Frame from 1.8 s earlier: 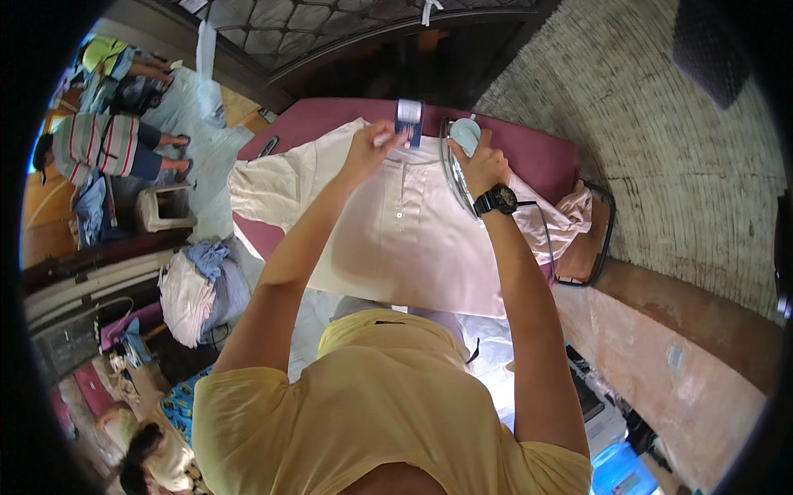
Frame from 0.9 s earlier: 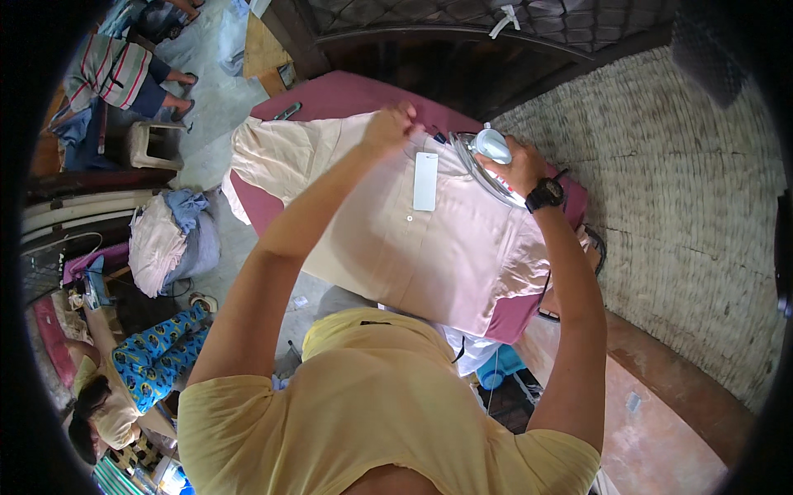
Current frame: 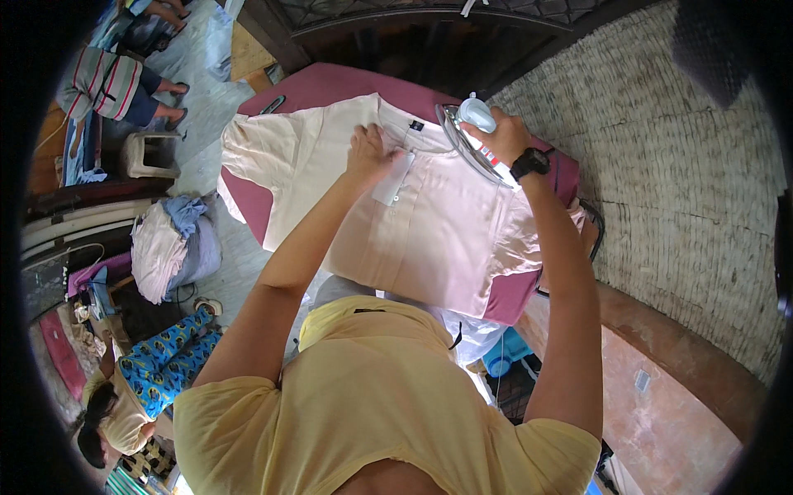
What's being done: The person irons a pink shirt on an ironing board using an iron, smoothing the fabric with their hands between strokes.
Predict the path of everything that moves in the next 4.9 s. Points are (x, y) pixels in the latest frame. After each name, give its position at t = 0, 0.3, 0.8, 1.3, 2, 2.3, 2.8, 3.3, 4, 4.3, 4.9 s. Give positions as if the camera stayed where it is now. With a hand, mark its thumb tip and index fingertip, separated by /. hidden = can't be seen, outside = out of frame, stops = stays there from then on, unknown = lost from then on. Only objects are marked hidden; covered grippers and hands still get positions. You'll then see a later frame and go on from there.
white and light blue steam iron: (478, 144) (474, 155) (458, 133) (427, 108) (432, 102) (417, 127) (351, 149) (348, 138) (328, 169) (350, 168) (353, 156)
pale pink shirt with tag: (399, 208) (399, 208) (395, 211) (395, 210) (397, 211) (394, 205) (378, 200) (372, 200) (382, 203) stops
left hand: (397, 149)/(384, 129) (370, 101)/(367, 89) (378, 103)/(368, 98) (376, 97)/(367, 97) (378, 99)/(366, 91) (374, 99)/(369, 92) (356, 102)/(354, 97) (332, 116)/(325, 111) (373, 92)/(380, 92) (386, 106)/(389, 107) (385, 102)/(386, 98)
right hand: (464, 127)/(490, 120) (462, 144)/(486, 132) (451, 132)/(469, 109) (416, 106)/(437, 85) (414, 91)/(440, 75) (397, 89)/(431, 99) (350, 117)/(379, 133) (347, 103)/(374, 118) (330, 138)/(339, 162) (354, 137)/(358, 166) (358, 126)/(361, 153)

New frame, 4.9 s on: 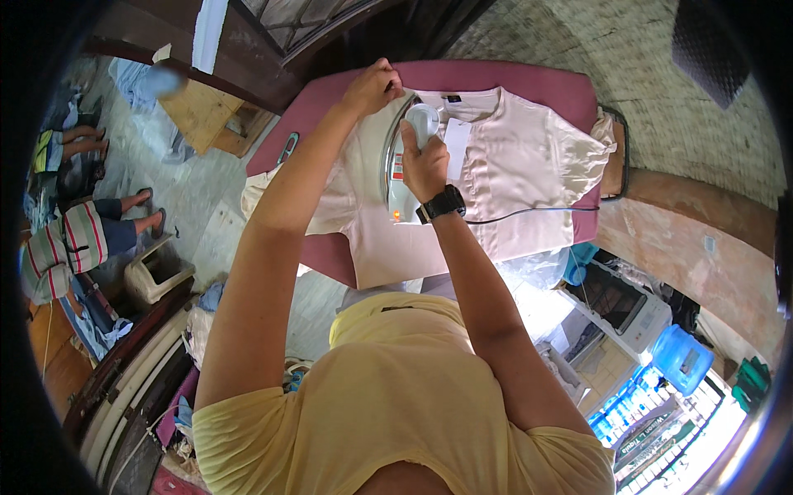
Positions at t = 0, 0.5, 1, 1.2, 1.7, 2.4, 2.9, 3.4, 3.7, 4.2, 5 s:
white and light blue steam iron: (410, 160) (405, 152) (397, 170) (397, 164) (396, 155) (401, 144) (423, 207) (516, 198) (510, 181) (520, 175) (538, 149)
left hand: (396, 91)/(396, 87) (392, 90)/(393, 82) (389, 90)/(389, 82) (391, 89)/(390, 81) (390, 90)/(390, 84) (390, 89)/(390, 85) (385, 88)/(390, 85) (393, 60)/(404, 58) (484, 85)/(481, 78) (494, 92)/(487, 81) (534, 79)/(531, 74)
right hand: (401, 128)/(413, 153) (394, 115)/(405, 138) (402, 137)/(394, 157) (405, 126)/(398, 147) (406, 117)/(399, 138) (405, 106)/(400, 133) (424, 173)/(425, 186) (511, 193)/(523, 187) (502, 177)/(519, 173) (511, 158)/(524, 162) (531, 133)/(542, 146)

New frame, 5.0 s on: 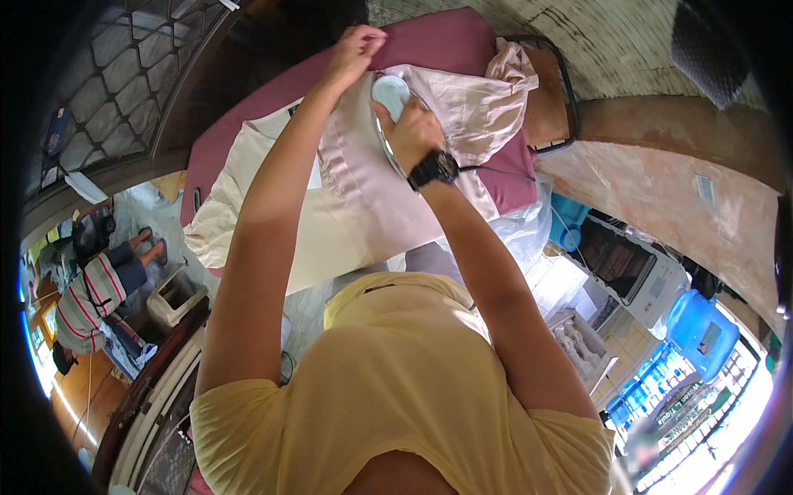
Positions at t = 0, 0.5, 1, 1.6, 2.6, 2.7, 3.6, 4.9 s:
white and light blue steam iron: (400, 120) (429, 202) (451, 197) (474, 197) (265, 270) (262, 274) (271, 202) (267, 192)
left hand: (383, 42)/(383, 38) (432, 135)/(456, 130) (474, 136)/(479, 134) (275, 257)/(270, 255) (227, 264)/(222, 262) (220, 272)/(216, 270) (268, 253)/(254, 238) (237, 163)/(232, 161)
right hand: (377, 108)/(411, 114) (394, 217)/(420, 198) (430, 198)/(441, 198) (478, 189)/(483, 191) (256, 294)/(260, 261) (259, 302)/(262, 270) (244, 186)/(273, 173) (235, 173)/(260, 169)

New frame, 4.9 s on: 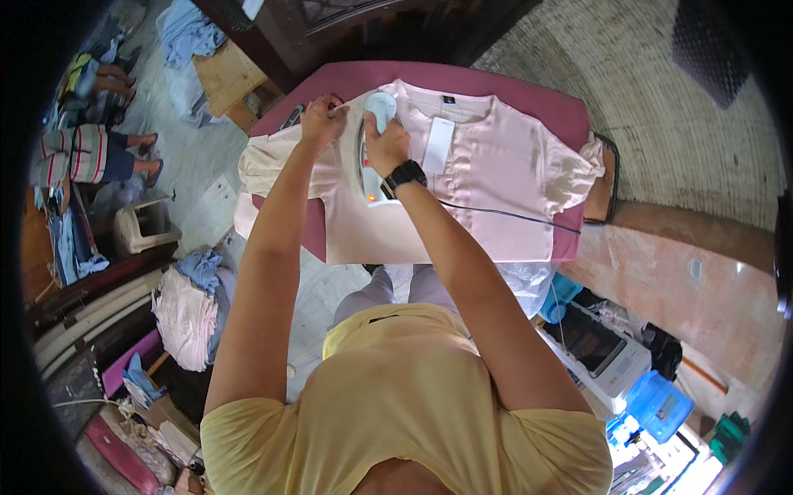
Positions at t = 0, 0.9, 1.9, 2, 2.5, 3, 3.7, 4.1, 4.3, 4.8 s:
white and light blue steam iron: (380, 148) (510, 187) (540, 240) (531, 241) (525, 236) (526, 236) (519, 198) (472, 139) (465, 134) (453, 127)
left hand: (345, 110)/(339, 105) (407, 191)/(405, 163) (377, 204)/(365, 180) (341, 221)/(318, 209) (411, 168)/(403, 150) (431, 157)/(412, 141) (428, 127)/(430, 119) (404, 89)/(398, 71) (405, 83)/(395, 72) (398, 90)/(386, 84)
right hand: (368, 112)/(381, 126) (512, 160)/(518, 172) (540, 233)/(543, 240) (540, 230)/(538, 242) (543, 220)/(540, 232) (531, 229)/(531, 238) (515, 202)/(528, 194) (461, 146)/(474, 129) (451, 138)/(463, 122) (439, 122)/(457, 112)

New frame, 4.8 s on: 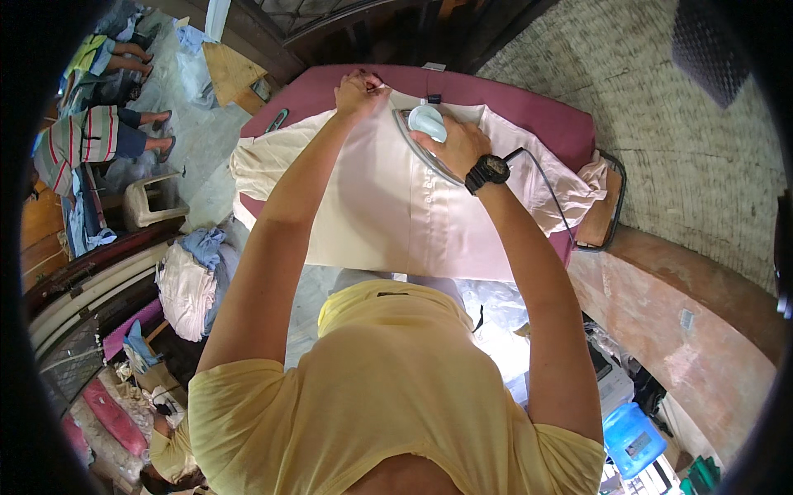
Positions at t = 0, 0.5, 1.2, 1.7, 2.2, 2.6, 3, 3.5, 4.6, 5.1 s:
white and light blue steam iron: (434, 140) (427, 131) (449, 150) (502, 204) (498, 172) (510, 193) (516, 233) (606, 248) (609, 223) (609, 223)
pale pink shirt with tag: (425, 194) (426, 192) (422, 191) (427, 191) (427, 191) (427, 191) (427, 191) (446, 188) (450, 240) (329, 383)
left hand: (390, 94)/(378, 87) (387, 90)/(378, 87) (385, 90)/(376, 86) (467, 114)/(467, 104) (451, 168)/(465, 158) (461, 176)/(473, 162) (457, 174)/(472, 160) (502, 126)/(511, 118) (360, 224)/(354, 206) (123, 389)/(124, 359)
right hand: (416, 135)/(441, 123) (405, 121)/(435, 114) (431, 142)/(452, 133) (499, 187)/(515, 197) (492, 148)/(508, 163) (506, 166)/(516, 183) (493, 224)/(511, 222) (615, 220)/(614, 232) (605, 193)/(601, 176) (568, 404)/(579, 389)

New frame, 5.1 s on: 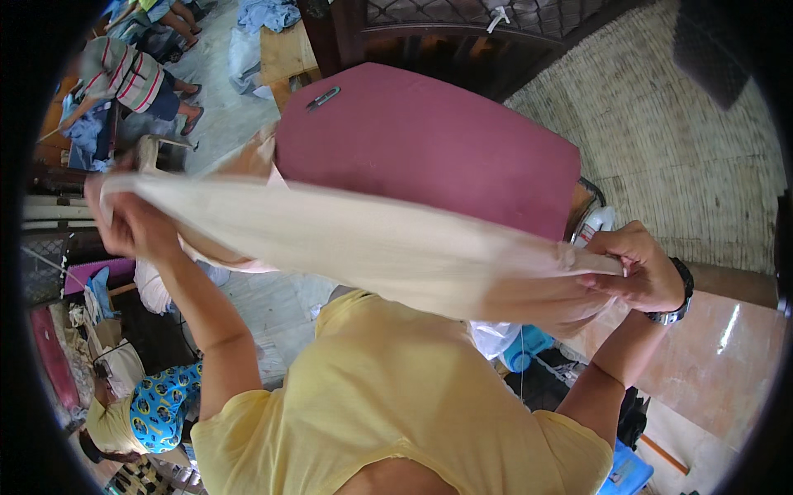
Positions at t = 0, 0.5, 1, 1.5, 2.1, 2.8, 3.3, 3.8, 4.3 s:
pale pink shirt with tag: (353, 241) (413, 157) (415, 150) (410, 149) (418, 148) (424, 147) (409, 155) (411, 154) (416, 150)
left hand: (122, 172)/(141, 156) (422, 60)/(414, 54) (439, 188)/(447, 166) (463, 162)/(475, 146) (511, 145)/(514, 138) (503, 126)/(504, 116) (466, 118)/(457, 105) (440, 96)/(441, 85) (479, 140)/(485, 123)
right hand: (587, 286)/(593, 270) (557, 177)/(564, 181) (535, 190)/(542, 200) (528, 185)/(535, 190) (533, 181)/(544, 174) (521, 176)/(528, 161) (491, 153)/(503, 140) (470, 146)/(482, 126) (494, 146)/(499, 128)

